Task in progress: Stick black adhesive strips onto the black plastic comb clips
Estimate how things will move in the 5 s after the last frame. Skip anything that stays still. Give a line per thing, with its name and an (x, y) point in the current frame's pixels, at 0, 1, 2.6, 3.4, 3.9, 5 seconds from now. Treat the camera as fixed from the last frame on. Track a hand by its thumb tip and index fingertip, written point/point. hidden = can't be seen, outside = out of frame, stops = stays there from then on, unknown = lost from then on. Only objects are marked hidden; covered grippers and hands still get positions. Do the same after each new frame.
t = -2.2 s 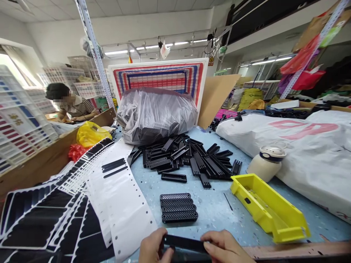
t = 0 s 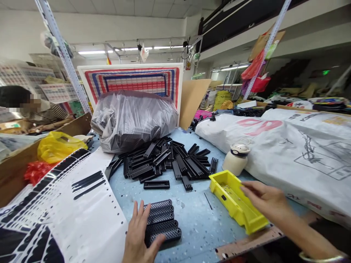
yellow plastic bin: (237, 200) (237, 200) (231, 201) (229, 199) hidden (217, 195)
handful of small silver metal pieces: hidden hidden (225, 197) (222, 195) hidden (205, 195)
left hand: (157, 225)/(149, 204) (143, 211)/(143, 200) (220, 211)/(215, 213) (230, 203)/(229, 204) (191, 187)/(200, 188) unknown
right hand: (240, 189)/(240, 190) (182, 208)/(172, 206) (246, 195)/(248, 201) (239, 202)/(235, 198) unknown

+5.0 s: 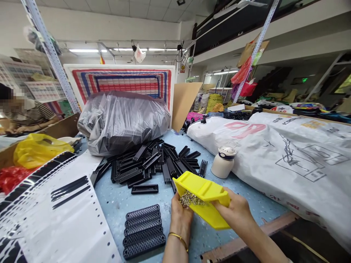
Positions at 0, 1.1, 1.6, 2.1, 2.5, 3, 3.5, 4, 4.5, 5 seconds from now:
yellow plastic bin: (202, 199) (223, 200) (225, 202) (222, 201) (223, 200) (223, 200) (223, 200) (223, 200) (223, 200) (226, 207)
handful of small silver metal pieces: (190, 199) (179, 210) (179, 212) (154, 208) (143, 212) hidden hidden hidden (146, 220) (146, 220)
right hand: (210, 198)/(214, 197) (240, 206)/(233, 214) (236, 222)/(243, 236) (238, 221)/(234, 220) (178, 229)/(176, 232) (165, 218)/(166, 228) (172, 221)/(170, 229) (172, 222)/(170, 230) (172, 223)/(170, 228) (226, 200)/(225, 202)

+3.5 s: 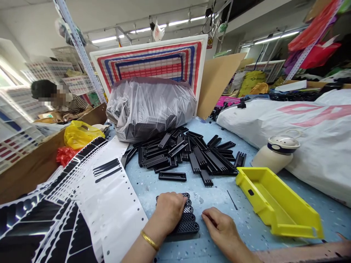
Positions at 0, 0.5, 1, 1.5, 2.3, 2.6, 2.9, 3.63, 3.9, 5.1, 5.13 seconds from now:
yellow plastic bin: (276, 202) (276, 202) (276, 202) (278, 211) (277, 203) stops
left hand: (188, 198)/(182, 205) (182, 192)/(174, 201) (185, 166)/(182, 181) (298, 176)/(292, 186) (234, 151)/(245, 161) (162, 184)/(164, 185) (157, 200)/(163, 199) (170, 199)/(175, 202) (170, 198)/(175, 201) (169, 198)/(173, 198) (169, 198)/(173, 198)
right hand: (204, 214)/(201, 220) (204, 214)/(202, 221) (205, 215)/(201, 220) (279, 203)/(277, 205) (271, 192)/(267, 197) (201, 205)/(199, 209) (183, 200)/(181, 201) (187, 194)/(184, 196) (188, 191)/(188, 194) (185, 194)/(188, 198) (185, 194)/(188, 197)

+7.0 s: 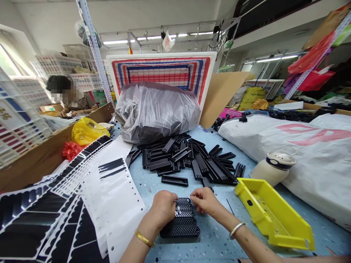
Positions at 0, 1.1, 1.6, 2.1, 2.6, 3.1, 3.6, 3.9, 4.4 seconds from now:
left hand: (174, 203)/(178, 204) (159, 200)/(167, 194) (153, 210)/(168, 199) (144, 211)/(161, 198) (143, 213)/(160, 199) (147, 212)/(160, 200) (150, 210)/(161, 203) (151, 220)/(164, 205) (157, 225)/(174, 213)
right hand: (189, 198)/(190, 202) (190, 198)/(187, 204) (189, 202)/(183, 198) (189, 202)/(182, 198) (189, 202)/(183, 198) (189, 202)/(183, 198) (189, 202)/(182, 198) (195, 202)/(187, 196) (196, 221)/(179, 210)

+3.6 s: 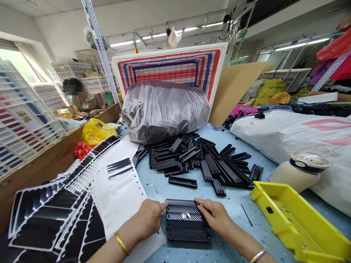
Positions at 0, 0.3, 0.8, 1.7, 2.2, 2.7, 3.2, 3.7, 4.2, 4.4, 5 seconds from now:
left hand: (157, 212)/(168, 204) (158, 221)/(171, 207) (164, 228)/(182, 216) (158, 225)/(175, 210) (157, 225)/(171, 206) (162, 223)/(176, 210) stops
right hand: (198, 205)/(191, 200) (205, 206)/(196, 198) (206, 226)/(188, 213) (210, 224)/(192, 212) (212, 226)/(191, 211) (219, 228)/(196, 210) (215, 221)/(197, 209) (213, 219)/(197, 210) (209, 212)/(195, 210) (218, 223)/(197, 211) (210, 216)/(197, 210)

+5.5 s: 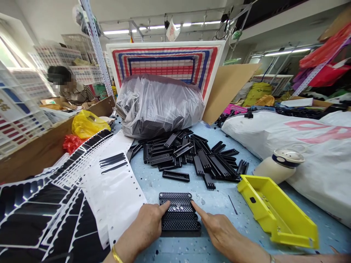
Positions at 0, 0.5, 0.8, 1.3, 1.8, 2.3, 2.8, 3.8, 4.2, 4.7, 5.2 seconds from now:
left hand: (157, 216)/(169, 201) (157, 216)/(169, 201) (158, 215)/(169, 201) (157, 215)/(169, 201) (158, 215)/(169, 201) (158, 215)/(170, 201) (158, 215)/(170, 201) (150, 217)/(162, 199) (155, 213)/(165, 200) (155, 214)/(163, 199) (152, 210)/(161, 196)
right hand: (214, 225)/(192, 203) (202, 210)/(190, 199) (201, 209)/(190, 199) (207, 224)/(189, 201) (195, 205)/(187, 201) (191, 201)/(191, 201) (188, 199)/(192, 202) stops

